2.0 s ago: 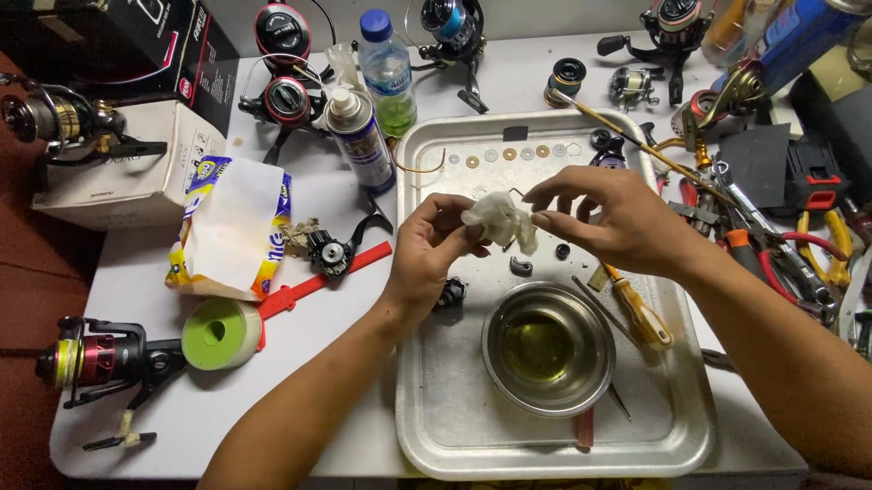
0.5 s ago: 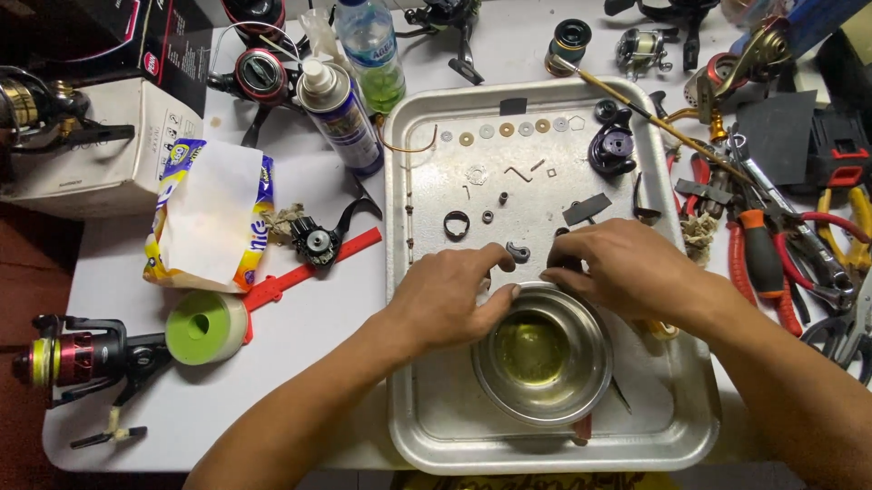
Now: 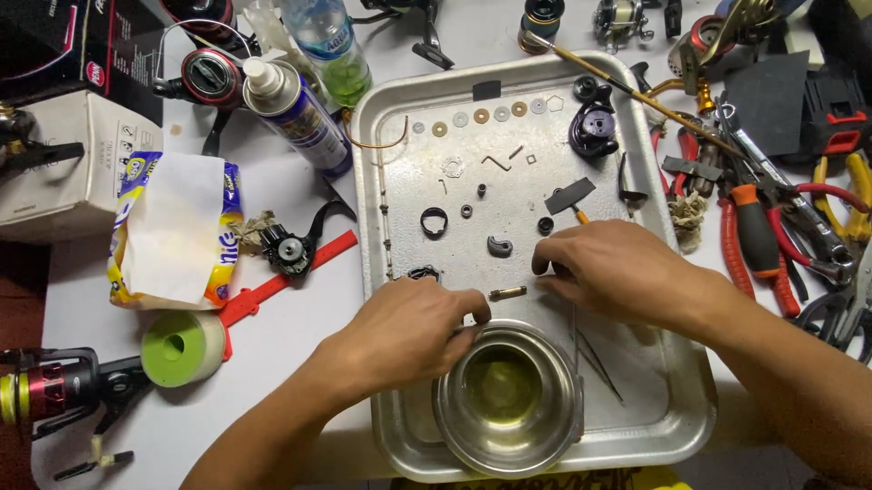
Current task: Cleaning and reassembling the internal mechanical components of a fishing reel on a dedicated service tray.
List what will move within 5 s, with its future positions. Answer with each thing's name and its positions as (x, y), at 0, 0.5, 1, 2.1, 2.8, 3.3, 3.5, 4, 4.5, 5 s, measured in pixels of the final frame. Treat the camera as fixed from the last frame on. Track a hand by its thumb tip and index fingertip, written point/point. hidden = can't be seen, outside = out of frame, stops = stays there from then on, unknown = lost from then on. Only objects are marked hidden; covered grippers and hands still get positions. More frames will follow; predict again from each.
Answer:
crumpled white tissue: hidden hidden (482, 282) (484, 304) (488, 258) (513, 300) (520, 305) (509, 312) (526, 283) (522, 284)
small brass shaft: (508, 293) (519, 266) (521, 271) (525, 296) (518, 323) hidden hidden hidden hidden hidden
steel bowl: (507, 399) (519, 371) (533, 357) stops
left hand: (470, 333)/(479, 324) (474, 311)/(483, 299) (503, 287)/(507, 264) (491, 307)/(503, 303) (488, 264)/(489, 220) (518, 310)/(520, 285) (501, 291)/(503, 282) (498, 305)/(501, 302) (518, 299)/(513, 256) (510, 293)/(503, 271)
right hand: (552, 281)/(549, 280) (539, 273)/(544, 259) (545, 278)/(554, 269) (550, 319)/(556, 290) (538, 331)/(542, 308) (532, 306)/(531, 286) (539, 310)/(536, 267) (521, 326)/(518, 287) (542, 277)/(537, 270) (536, 288)/(519, 254)

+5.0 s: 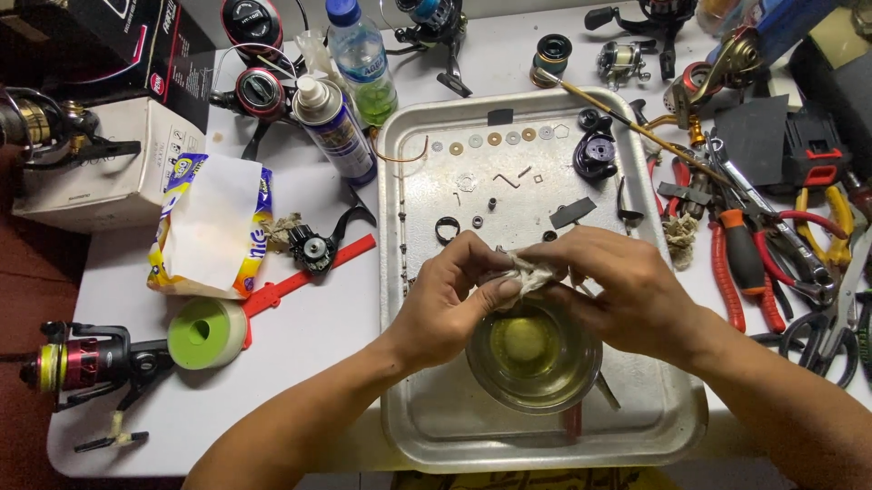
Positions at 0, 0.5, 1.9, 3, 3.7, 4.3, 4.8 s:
crumpled white tissue: (526, 278) (515, 287) (513, 287) (525, 250) (513, 250) (528, 285) (518, 271)
left hand: (515, 285)/(510, 267) (508, 284)/(511, 278) (508, 272)/(512, 269) (494, 255)/(487, 239) (482, 241)/(482, 235) (504, 271)/(518, 254) (498, 277)/(505, 243)
right hand: (539, 282)/(524, 250) (525, 290)/(523, 289) (522, 286)/(520, 285) (565, 267)/(548, 252) (541, 259)/(533, 250) (553, 258)/(548, 248) (557, 254)/(550, 261)

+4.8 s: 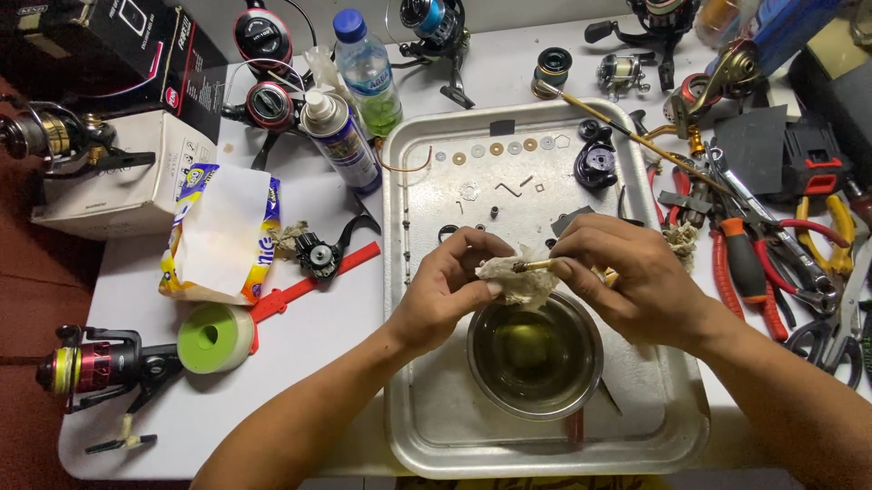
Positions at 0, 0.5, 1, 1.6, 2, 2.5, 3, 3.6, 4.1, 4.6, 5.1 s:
crumpled white tissue: (518, 278) (520, 268) (524, 271) (523, 269) (510, 248) (506, 253) (513, 286) (510, 296) (514, 299) (510, 292) (494, 272)
left hand: (499, 284)/(505, 250) (472, 249)/(512, 254) (516, 287)/(517, 268) (520, 292)/(519, 278) (486, 260)/(485, 240) (492, 257)/(491, 250) (514, 283)/(512, 261) (514, 294)/(518, 278) (516, 295)/(516, 280) (510, 288)/(512, 273) (491, 268)/(492, 224)
right hand: (556, 260)/(549, 267) (552, 259)/(544, 263) (545, 286)/(555, 300) (548, 268)/(564, 297) (553, 256)/(553, 273) (551, 261)/(554, 272) (539, 280)/(535, 274) (533, 276)/(545, 285) (548, 282)/(564, 298) (545, 275)/(563, 288) (559, 258)/(548, 270)

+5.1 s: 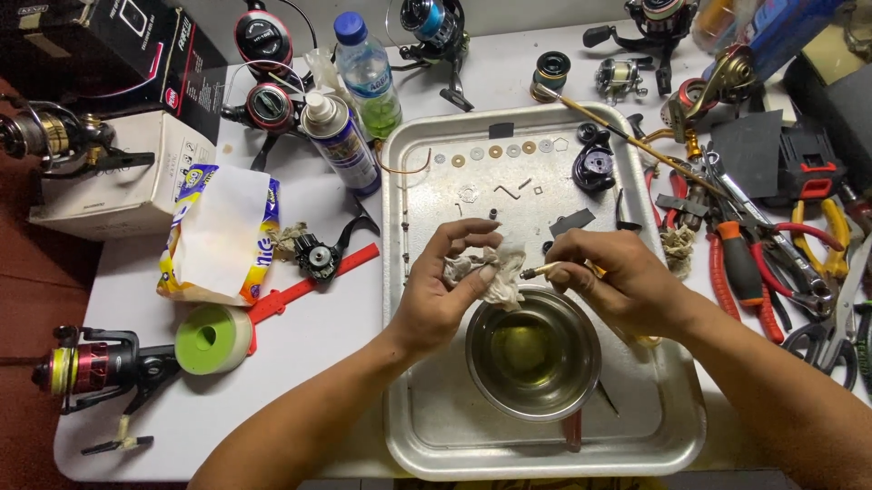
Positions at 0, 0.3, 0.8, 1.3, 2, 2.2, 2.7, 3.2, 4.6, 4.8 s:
crumpled white tissue: (493, 274) (503, 300) (518, 300) (542, 246) (522, 276) (524, 281) (525, 291) (550, 304) (597, 195) (614, 214)
small brass shaft: (540, 269) (536, 283) (533, 284) (534, 277) hidden hidden hidden hidden (487, 236) (475, 244)
left hand: (490, 269)/(491, 225) (517, 306)/(525, 281) (517, 293)/(524, 277) (517, 285)/(517, 269) (521, 296)/(524, 295) (519, 301)/(522, 303) (522, 304)/(516, 312) (523, 317)/(524, 307) (472, 248)/(472, 237) (463, 244)/(468, 233)
right hand: (558, 260)/(547, 271) (547, 281)/(537, 275) (536, 303)/(532, 258) (578, 253)/(569, 224) (536, 303)/(528, 290) (535, 307)/(531, 294) (526, 306)/(527, 298) (546, 311)/(548, 309) (597, 203)/(602, 190) (610, 216)/(618, 205)

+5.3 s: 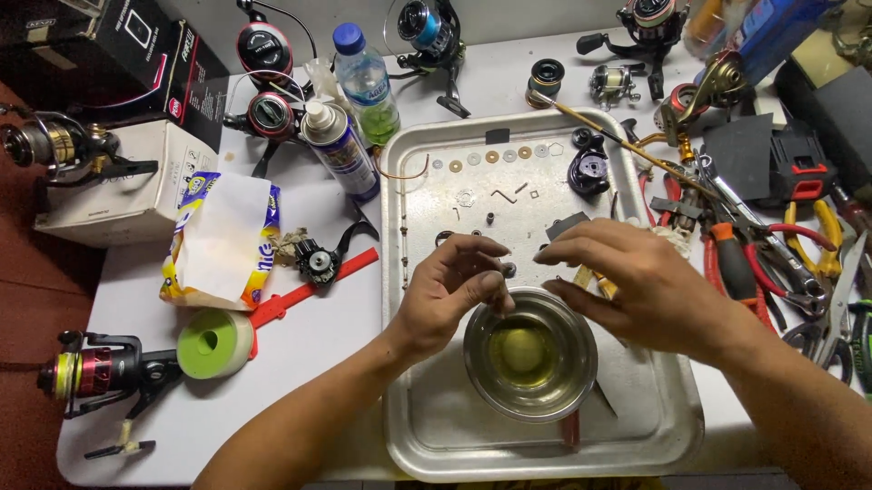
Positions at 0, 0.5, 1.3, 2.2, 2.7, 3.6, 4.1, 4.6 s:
small brass shaft: (499, 282) (519, 295) (514, 289) (519, 289) (516, 278) stops
left hand: (497, 280)/(504, 254) (506, 301)/(518, 284) (506, 299)/(508, 291) (509, 295)/(510, 300) (505, 287)/(507, 285) (507, 290)/(510, 281) (514, 300)/(511, 277) (502, 287)/(504, 277)
right hand: (547, 294)/(539, 259) (545, 305)/(537, 284) (542, 302)/(528, 286) (541, 294)/(526, 281) (541, 281)/(526, 267) (542, 297)/(525, 283) stops

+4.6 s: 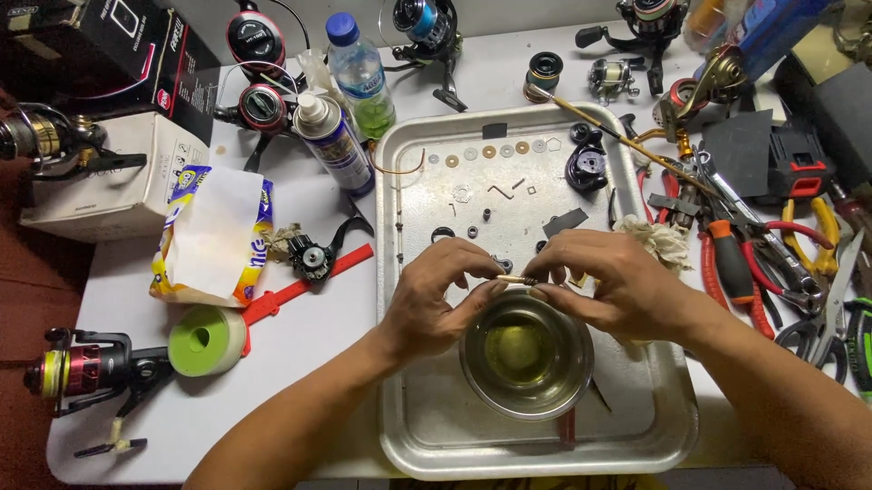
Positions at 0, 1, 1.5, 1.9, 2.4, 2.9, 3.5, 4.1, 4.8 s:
small brass shaft: (514, 279) (482, 263) (507, 304) (501, 302) (494, 274) (488, 250) (496, 261) (513, 274) (512, 277)
small dark sandpaper strip: (564, 222) (564, 222) (564, 222) (564, 222) (562, 222) (559, 223) (525, 252) (523, 270) (527, 269)
yellow-handled screwdriver: hidden (614, 298) (618, 303) (624, 301) (614, 332) stops
left hand: (498, 284)/(500, 274) (470, 260)/(463, 252) (504, 316)/(508, 302) (500, 313)/(501, 299) (493, 283)/(499, 272) (492, 264)/(485, 231) (504, 278)/(496, 243) (515, 296)/(510, 250) (517, 298)/(514, 250)
right hand: (535, 284)/(523, 278) (568, 236)/(573, 219) (594, 288)/(586, 261) (597, 268)/(601, 246) (584, 230)/(583, 210) (556, 254)/(561, 242) (531, 276)/(519, 260) (530, 276)/(531, 293) (533, 275)/(529, 284)

